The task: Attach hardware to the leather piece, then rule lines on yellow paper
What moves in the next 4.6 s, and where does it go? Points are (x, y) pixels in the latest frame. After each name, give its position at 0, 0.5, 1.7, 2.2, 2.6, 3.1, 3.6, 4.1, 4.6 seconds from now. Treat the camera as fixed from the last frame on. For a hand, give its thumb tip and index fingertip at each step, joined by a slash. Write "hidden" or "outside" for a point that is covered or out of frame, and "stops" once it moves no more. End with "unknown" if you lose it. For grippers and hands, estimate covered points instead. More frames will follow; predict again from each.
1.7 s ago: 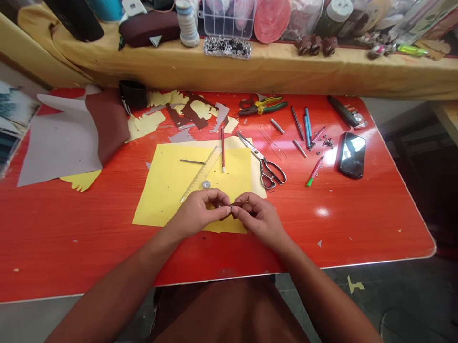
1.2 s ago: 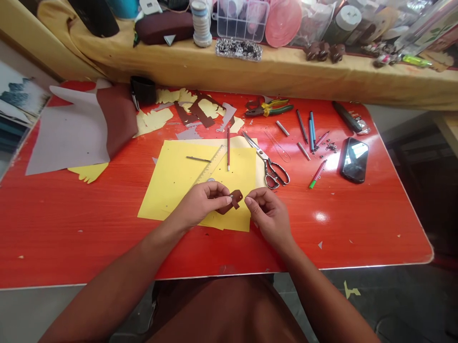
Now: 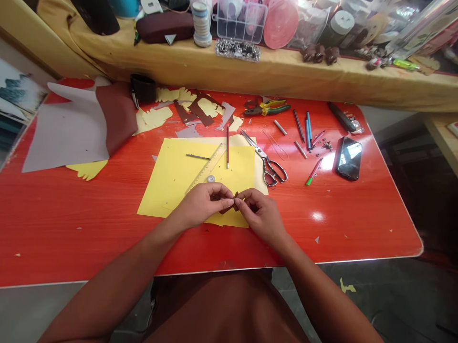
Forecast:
small brown and grey leather piece: (233, 202) (232, 205) (232, 207) (233, 208) (232, 208) (233, 204) (233, 204) (233, 200) (236, 190)
left hand: (238, 203)/(232, 201) (234, 201)/(234, 204) (233, 202)/(235, 205) (234, 202)/(234, 205) (233, 203)/(234, 206) (232, 201)/(232, 202) (233, 202)/(230, 202) (229, 199)/(230, 201) (228, 198)/(236, 199)

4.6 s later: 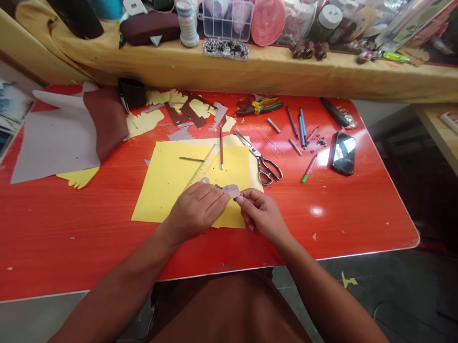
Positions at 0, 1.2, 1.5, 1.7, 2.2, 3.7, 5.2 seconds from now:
small brown and grey leather piece: (230, 191) (235, 190) (237, 182) (230, 185) (225, 189) (228, 193) (224, 193)
left hand: (222, 200)/(230, 200) (230, 201)/(229, 198) (237, 204)/(236, 202) (231, 194)/(229, 195) (230, 197)/(224, 199) (227, 202)/(221, 203) (228, 199)/(222, 196)
right hand: (237, 196)/(238, 202) (237, 194)/(240, 201) (241, 187)/(245, 195) (235, 191)/(240, 198) (231, 195)/(235, 202) (229, 202)/(232, 203) (302, 163)/(300, 170)

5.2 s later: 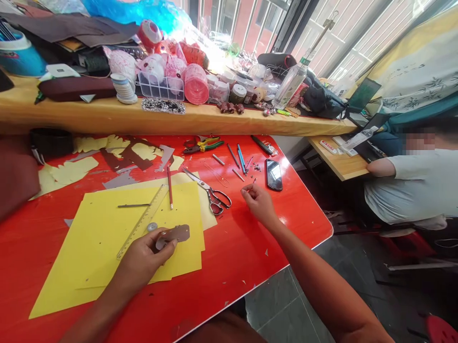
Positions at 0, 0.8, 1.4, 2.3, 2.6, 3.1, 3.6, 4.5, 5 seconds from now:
small metal snap fastener: hidden hidden hidden hidden hidden (194, 241) (193, 241) (191, 240) (181, 246)
right hand: (242, 190)/(243, 195) (257, 170)/(257, 171) (255, 170)/(257, 171) (210, 228)/(208, 229) (198, 239)/(198, 239) (207, 239)/(206, 240) (198, 243)/(195, 240) (193, 238)/(196, 243) (181, 242)/(189, 246)

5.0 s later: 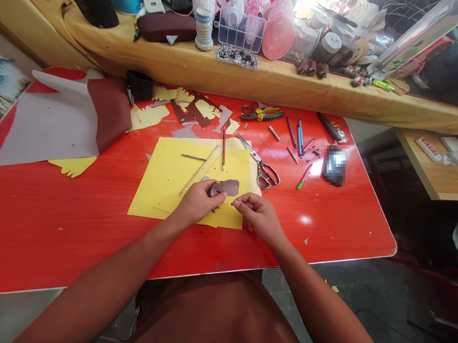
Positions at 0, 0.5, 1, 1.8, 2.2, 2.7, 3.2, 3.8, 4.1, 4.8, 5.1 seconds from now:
right hand: (234, 200)/(236, 207) (234, 200)/(235, 206) (233, 197)/(234, 203) (233, 196)/(235, 201) (234, 195)/(235, 200) (233, 195)/(234, 200) (239, 191)/(240, 195) (234, 194)/(234, 197) (233, 195)/(232, 199) (231, 198)/(232, 201) (230, 199)/(232, 202)

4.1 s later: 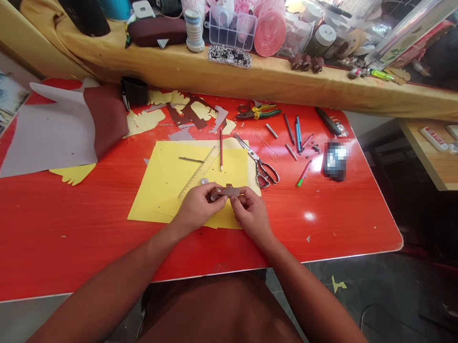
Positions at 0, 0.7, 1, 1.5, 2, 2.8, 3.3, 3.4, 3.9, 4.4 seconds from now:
small brown and grey leather piece: (227, 191) (226, 193) (226, 194) (226, 194) (227, 191) (217, 175) (219, 177) (219, 177) (221, 181) (220, 184)
left hand: (226, 198)/(223, 197) (224, 199)/(222, 200) (224, 201)/(223, 200) (225, 200)/(223, 199) (228, 197)/(226, 193) (210, 173)/(210, 171) (211, 178)/(211, 180) (211, 178)/(212, 181) (217, 184)/(218, 180) (215, 181)/(215, 176)
right hand: (231, 196)/(231, 199) (229, 199)/(231, 201) (228, 200)/(231, 202) (229, 200)/(231, 201) (229, 194)/(233, 200) (217, 179)/(222, 183) (222, 177)/(226, 183) (224, 177)/(226, 183) (226, 176)/(227, 183) (224, 179)/(225, 186)

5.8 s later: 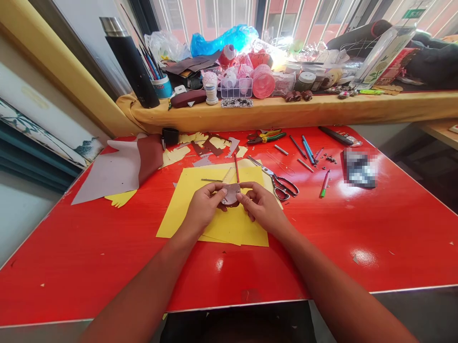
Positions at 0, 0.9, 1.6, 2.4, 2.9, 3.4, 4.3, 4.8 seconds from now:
small brown and grey leather piece: (231, 194) (234, 197) (235, 200) (235, 199) (231, 204) (235, 210) stops
left hand: (231, 188)/(230, 189) (237, 198)/(234, 192) (237, 199)/(233, 195) (234, 199)/(232, 192) (237, 198)/(232, 197) (236, 201)/(231, 204) (232, 196)/(225, 204) (232, 196)/(226, 204)
right hand: (236, 193)/(237, 190) (239, 191)/(239, 196) (237, 197)/(233, 199) (238, 197)/(233, 198) (237, 197)/(233, 200) (301, 174)/(298, 180) (328, 166)/(326, 169) (327, 167)/(326, 172)

